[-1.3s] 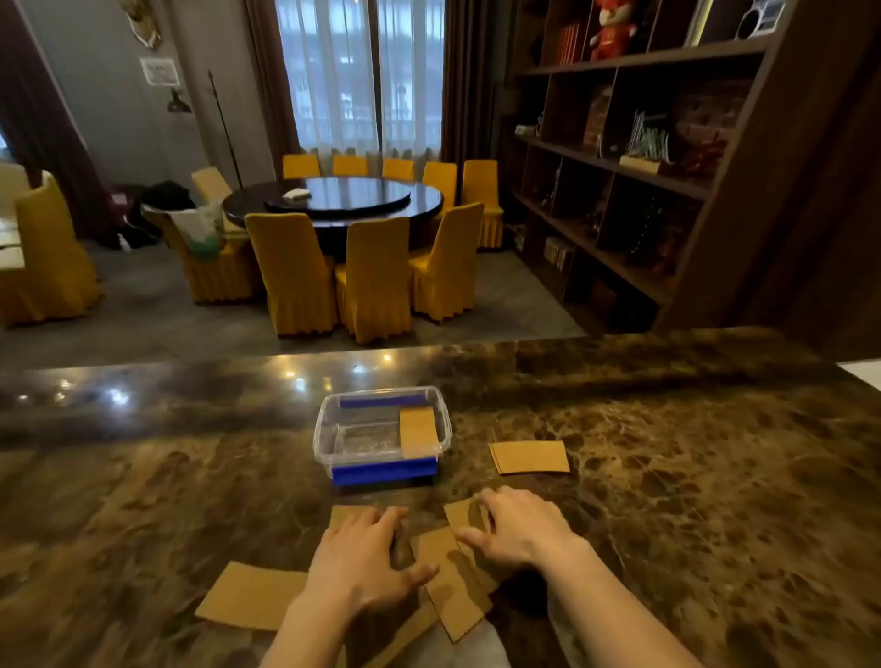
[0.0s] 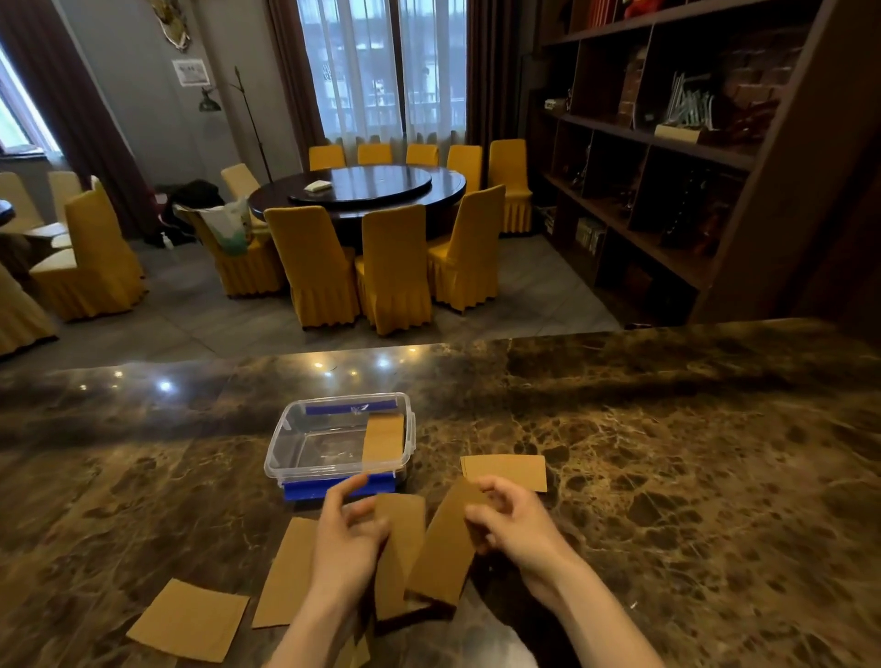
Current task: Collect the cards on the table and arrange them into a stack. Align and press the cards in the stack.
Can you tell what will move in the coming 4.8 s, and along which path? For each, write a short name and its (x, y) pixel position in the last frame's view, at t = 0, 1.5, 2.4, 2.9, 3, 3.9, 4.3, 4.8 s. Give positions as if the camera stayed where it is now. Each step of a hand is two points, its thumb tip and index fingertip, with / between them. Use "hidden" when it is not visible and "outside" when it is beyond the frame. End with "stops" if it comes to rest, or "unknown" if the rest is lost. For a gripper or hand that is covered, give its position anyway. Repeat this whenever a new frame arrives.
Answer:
stack of brown cardboard cards: (447, 541) (404, 532) (418, 520) (375, 548) (369, 545) (328, 561) (290, 563) (292, 517)
brown cardboard card: (288, 572) (347, 515) hidden hidden hidden hidden hidden hidden
brown cardboard card: (355, 647) (355, 647) (363, 630) hidden hidden hidden hidden hidden
brown cardboard card: (189, 620) (189, 620) (189, 620) (189, 620) (189, 620) (205, 632) (209, 569) hidden
left hand: (385, 521)/(370, 477) (338, 516)/(339, 489) (346, 624)/(346, 592) (339, 513)/(342, 494) (327, 514)/(331, 492) (250, 614)/(195, 558) (238, 543)/(203, 496) (301, 545)/(270, 500)
right hand: (463, 503)/(457, 489) (400, 515)/(397, 494) (410, 509)/(418, 482) (373, 528)/(385, 502) (368, 526)/(379, 497) (320, 545)/(333, 516) (289, 546)/(297, 516) (295, 513)/(299, 481)

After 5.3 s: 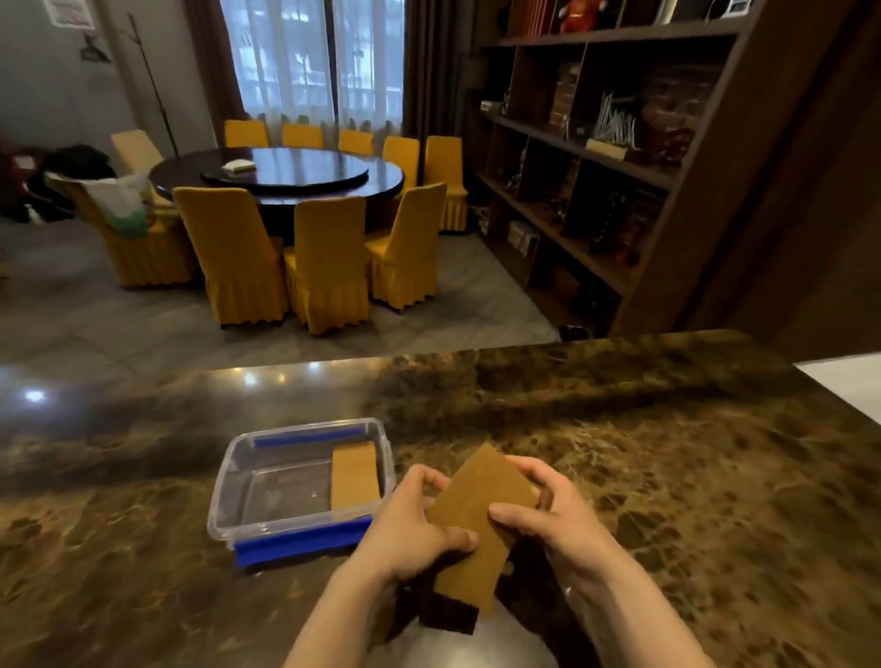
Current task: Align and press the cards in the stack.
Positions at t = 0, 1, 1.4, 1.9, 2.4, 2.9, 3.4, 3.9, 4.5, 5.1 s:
stack of brown cardboard cards: (475, 534) (516, 482) (516, 484) (539, 477) (369, 579) (348, 607) (361, 589) (368, 587) (373, 594) (378, 572)
left hand: (480, 537)/(449, 487) (511, 493)/(495, 436) (516, 497)/(489, 457) (525, 497)/(521, 463) (355, 615)/(332, 562) (310, 565)/(303, 553) (309, 559)/(302, 535) (299, 570)/(322, 553) (319, 558)/(344, 556) (374, 588)/(369, 558)
right hand: (480, 509)/(491, 463) (529, 470)/(555, 450) (527, 474)/(552, 463) (561, 424)/(548, 442) (409, 517)/(397, 556) (377, 556)/(367, 566) (394, 537)/(393, 554) (402, 530)/(390, 570) (406, 524)/(398, 563) (445, 521)/(421, 551)

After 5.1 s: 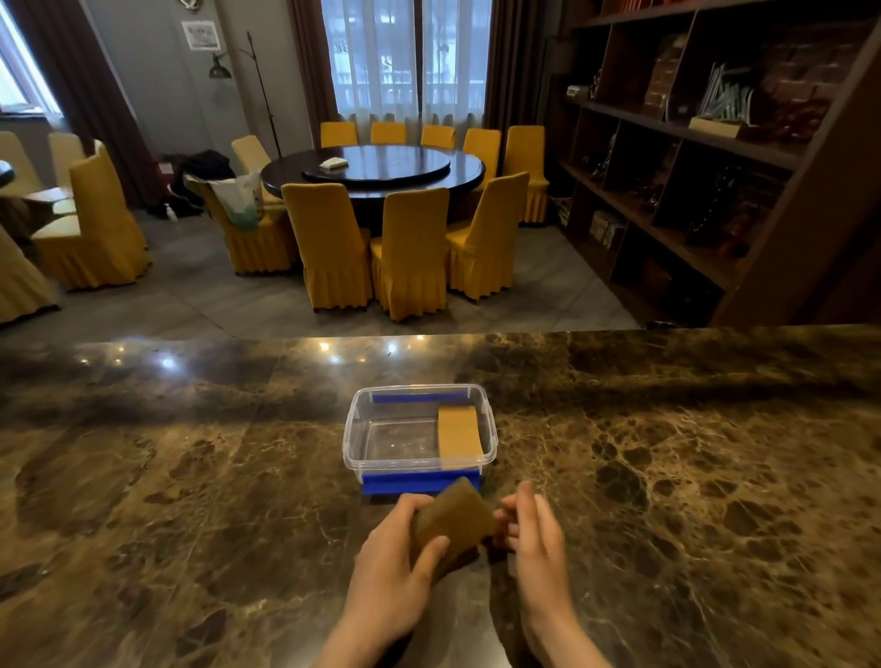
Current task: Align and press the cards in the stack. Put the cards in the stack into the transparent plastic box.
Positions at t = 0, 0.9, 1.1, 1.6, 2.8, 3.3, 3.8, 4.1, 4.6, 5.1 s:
stack of brown cardboard cards: (452, 521) (465, 507) (463, 509) (455, 507) hidden hidden hidden (432, 494) (456, 438) (437, 400)
left hand: (448, 535)/(444, 507) (448, 468)/(464, 487) (442, 473)/(460, 488) (436, 472)/(462, 490) unknown
right hand: (517, 483)/(492, 510) (485, 477)/(463, 466) (480, 478)/(458, 474) (467, 478)/(431, 478) unknown

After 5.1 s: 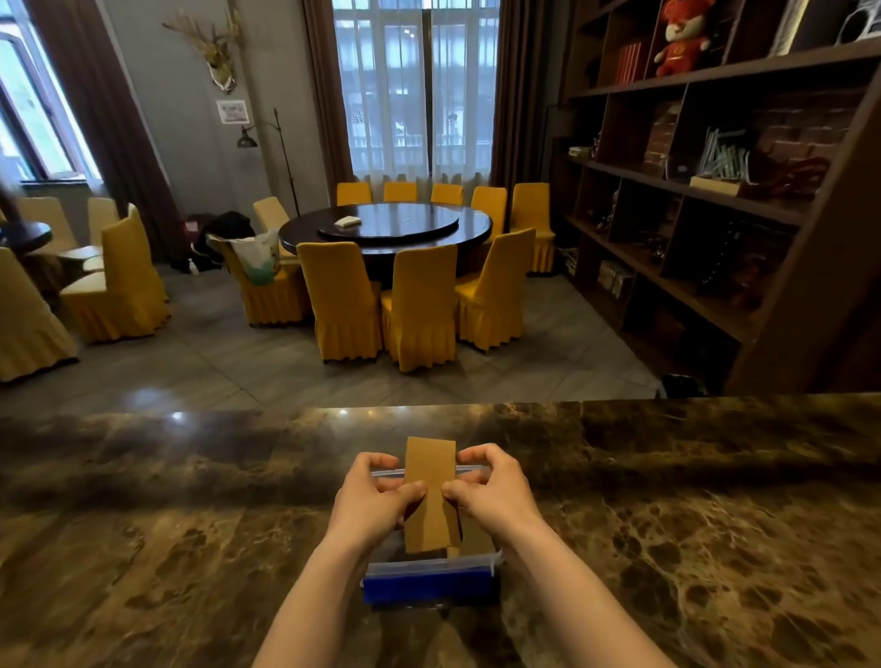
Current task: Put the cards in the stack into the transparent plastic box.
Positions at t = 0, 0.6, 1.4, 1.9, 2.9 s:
stack of brown cardboard cards: (431, 494) (413, 501) (413, 504) (417, 511) (426, 515)
left hand: (422, 484)/(395, 460) (406, 490)/(386, 468) (407, 499)/(368, 466) (413, 511)/(395, 498) (418, 501)/(417, 480)
right hand: (444, 486)/(458, 455) (425, 494)/(431, 469) (416, 503)/(431, 477) (428, 506)/(432, 488) (427, 511)/(423, 491)

